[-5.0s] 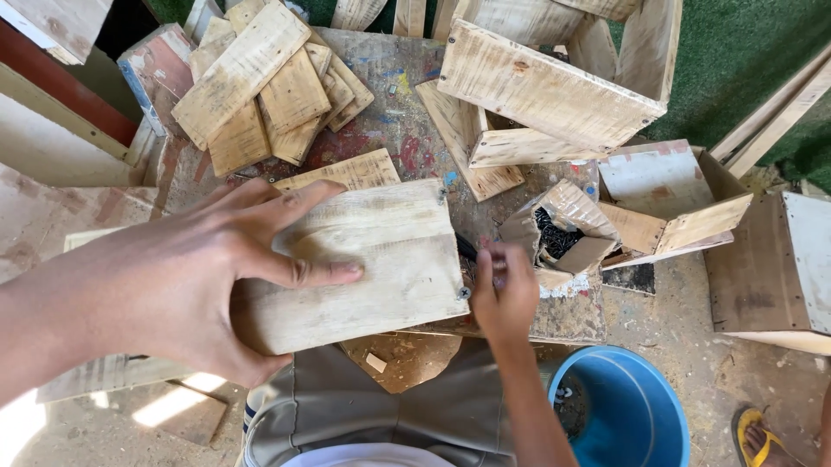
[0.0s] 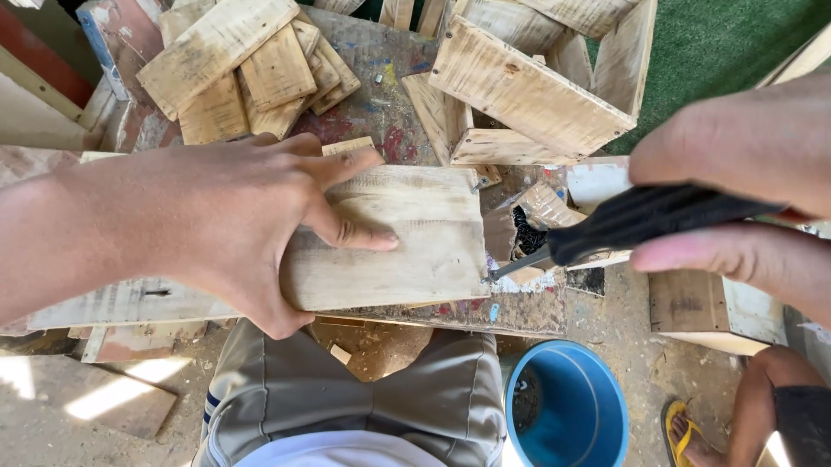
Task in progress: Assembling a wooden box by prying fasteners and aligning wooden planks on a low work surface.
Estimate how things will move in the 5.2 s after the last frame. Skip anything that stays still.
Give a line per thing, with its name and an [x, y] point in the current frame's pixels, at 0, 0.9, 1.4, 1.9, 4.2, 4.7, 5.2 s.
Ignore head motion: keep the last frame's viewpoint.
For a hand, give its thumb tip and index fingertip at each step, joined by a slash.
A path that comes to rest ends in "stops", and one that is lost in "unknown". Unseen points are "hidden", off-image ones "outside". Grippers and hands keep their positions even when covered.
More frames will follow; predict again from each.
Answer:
long pale wooden plank with attached end piece: [292, 246] [295, 250] [319, 250] [328, 256] [305, 251] [301, 252] [306, 258]
black-handled screwdriver: hidden hidden hidden [637, 254] [628, 275] [611, 257] [609, 323]
left hand: [276, 325]/[374, 258] [283, 323]/[379, 261] [311, 327]/[402, 262] [316, 324]/[410, 265] [290, 323]/[388, 263] [294, 324]/[384, 261] [294, 329]/[393, 264]

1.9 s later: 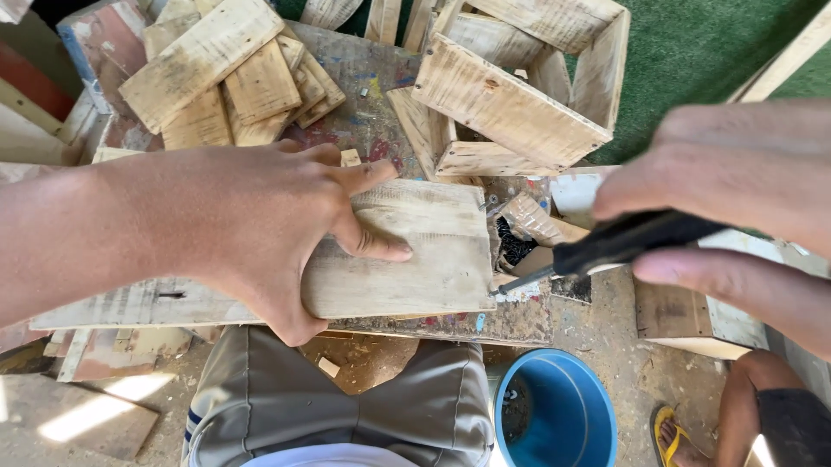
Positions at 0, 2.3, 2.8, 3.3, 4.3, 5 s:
long pale wooden plank with attached end piece: [306, 257] [283, 252] [279, 253] [283, 259] [299, 266] [305, 245]
black-handled screwdriver: [610, 244] [597, 263] [580, 247] [580, 310] [567, 274] [594, 274]
left hand: [296, 325]/[390, 262] [269, 326]/[368, 261] [273, 326]/[363, 260] [274, 331]/[373, 262] [277, 348]/[407, 250] [275, 319]/[431, 245]
right hand: [627, 320]/[640, 284] [635, 278]/[604, 248] [600, 274]/[562, 246] [617, 349]/[613, 230] [639, 338]/[614, 233] [646, 349]/[610, 240]

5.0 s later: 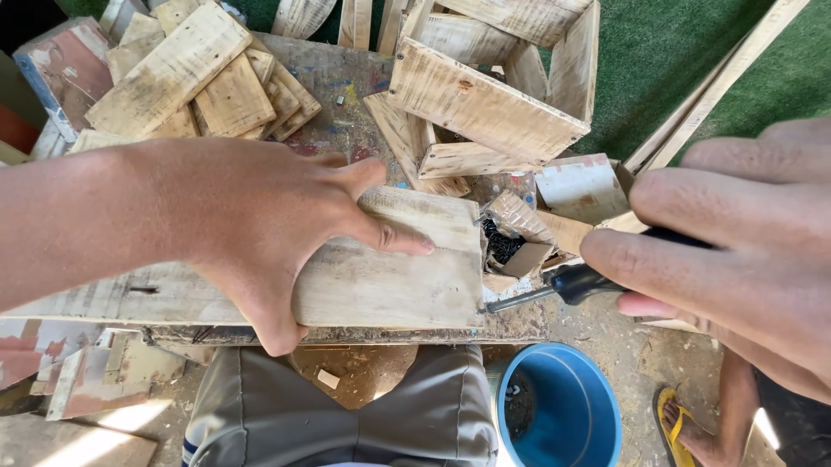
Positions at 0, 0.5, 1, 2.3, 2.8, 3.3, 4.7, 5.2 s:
long pale wooden plank with attached end piece: [296, 266] [264, 264] [282, 263] [268, 262] [268, 266] [272, 276] [252, 283] [260, 287]
black-handled screwdriver: [584, 279] [567, 275] [555, 263] hidden hidden hidden [557, 242] [563, 252]
left hand: [269, 342]/[422, 258] [228, 338]/[382, 253] [254, 337]/[401, 252] [245, 334]/[386, 244] [242, 342]/[382, 250] [240, 351]/[390, 265] [220, 363]/[388, 268] [227, 375]/[384, 277]
right hand: [640, 351]/[597, 245] [582, 285]/[610, 269] [610, 259]/[587, 223] unknown

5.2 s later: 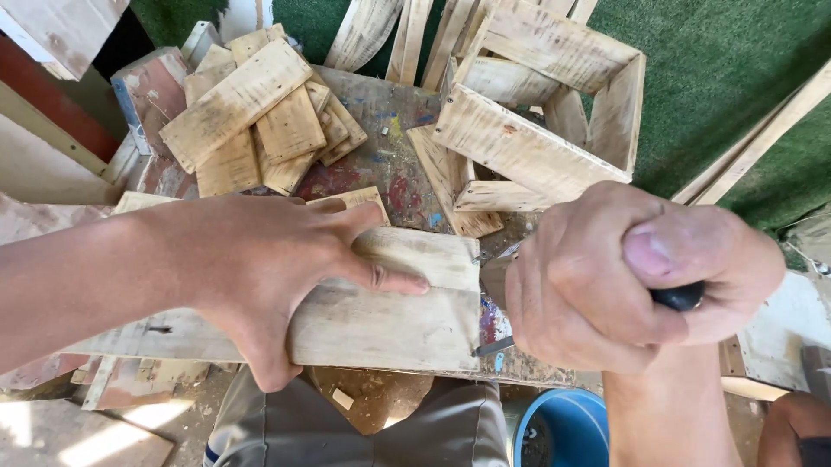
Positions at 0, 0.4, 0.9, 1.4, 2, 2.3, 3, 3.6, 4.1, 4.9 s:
long pale wooden plank with attached end piece: [293, 305] [289, 306] [292, 314] [300, 319] [308, 306] [310, 302] [308, 306] [304, 303] [315, 308] [319, 307]
black-handled screwdriver: [610, 314] [620, 376] [619, 356] [614, 341] [615, 411] [617, 343] [596, 320] [628, 345] [610, 303] [613, 320]
left hand: [256, 389]/[412, 302] [249, 381]/[413, 298] [258, 382]/[416, 305] [260, 393]/[408, 311] [264, 386]/[432, 299] [272, 381]/[422, 302] [270, 386]/[406, 312] [266, 381]/[418, 298] [276, 380]/[418, 300] [287, 387]/[429, 302]
right hand: [633, 262]/[676, 326] [637, 219]/[634, 301] [678, 287]/[686, 409] [624, 290]/[623, 373] [705, 218]/[663, 329] [671, 287]/[683, 390] [627, 274]/[600, 367] [662, 304]/[630, 410] [604, 267]/[648, 358] [597, 269]/[608, 357]

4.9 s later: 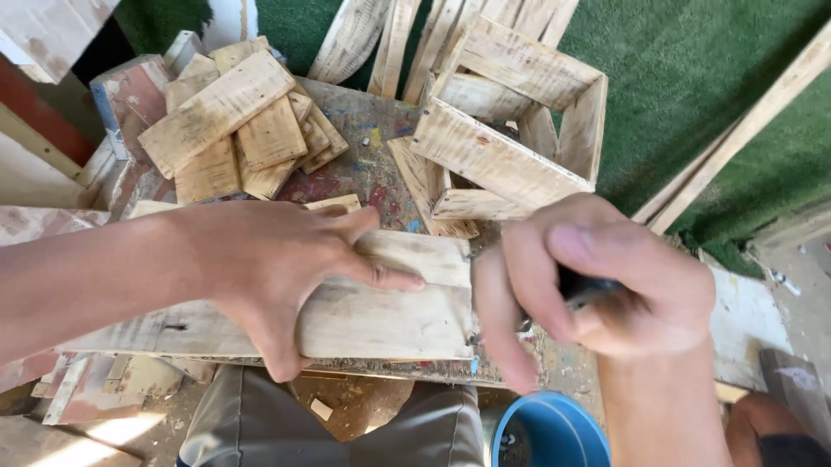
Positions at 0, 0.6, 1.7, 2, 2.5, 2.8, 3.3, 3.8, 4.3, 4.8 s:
long pale wooden plank with attached end piece: [301, 301] [284, 300] [288, 299] [291, 280] [395, 325] [453, 356] [448, 379] [448, 358] [446, 355] [446, 361]
black-handled screwdriver: [565, 293] [555, 266] [652, 316] [594, 356] [490, 322] [521, 325] [520, 362] [645, 270] [497, 160] [478, 162]
left hand: [270, 379]/[409, 295] [253, 377]/[398, 291] [268, 370]/[404, 267] [286, 356]/[395, 239] [435, 380]/[410, 244] [476, 399]/[415, 278] [400, 332]/[392, 233] [400, 284]/[416, 258] [395, 281]/[412, 257] [396, 276]/[412, 252]
right hand: [550, 247]/[561, 327] [561, 189]/[587, 285] [783, 275]/[727, 321] [592, 310]/[580, 349] [464, 295]/[446, 301] [492, 297]/[475, 297] [500, 337]/[482, 339] [698, 204]/[669, 248] [491, 90]/[496, 145] [460, 98]/[466, 152]

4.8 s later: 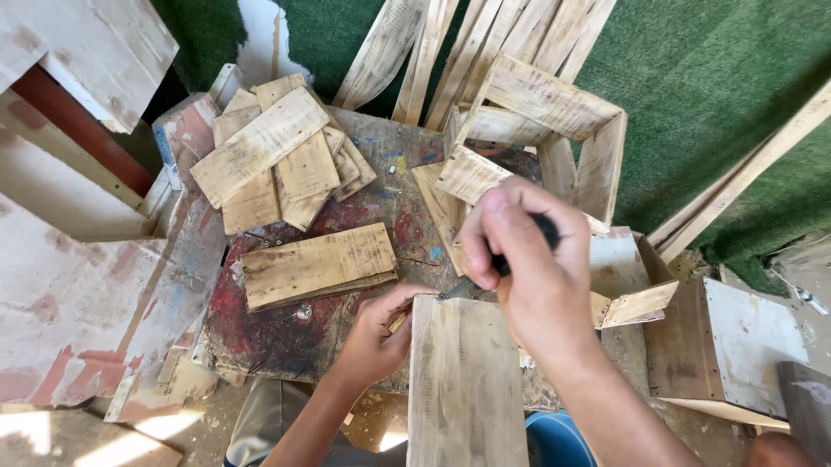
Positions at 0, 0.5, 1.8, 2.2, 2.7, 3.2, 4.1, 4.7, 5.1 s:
black-handled screwdriver: [504, 257] [494, 257] [503, 256] [497, 254] [490, 258] [474, 247] [481, 260] [486, 244] [479, 237]
right hand: [491, 205]/[494, 246] [471, 210]/[473, 253] [490, 205]/[499, 250] [489, 189]/[495, 246] [469, 199]/[483, 255] [475, 206]/[488, 185] [509, 263]/[532, 233] [482, 224]/[524, 209] [470, 213]/[513, 197]

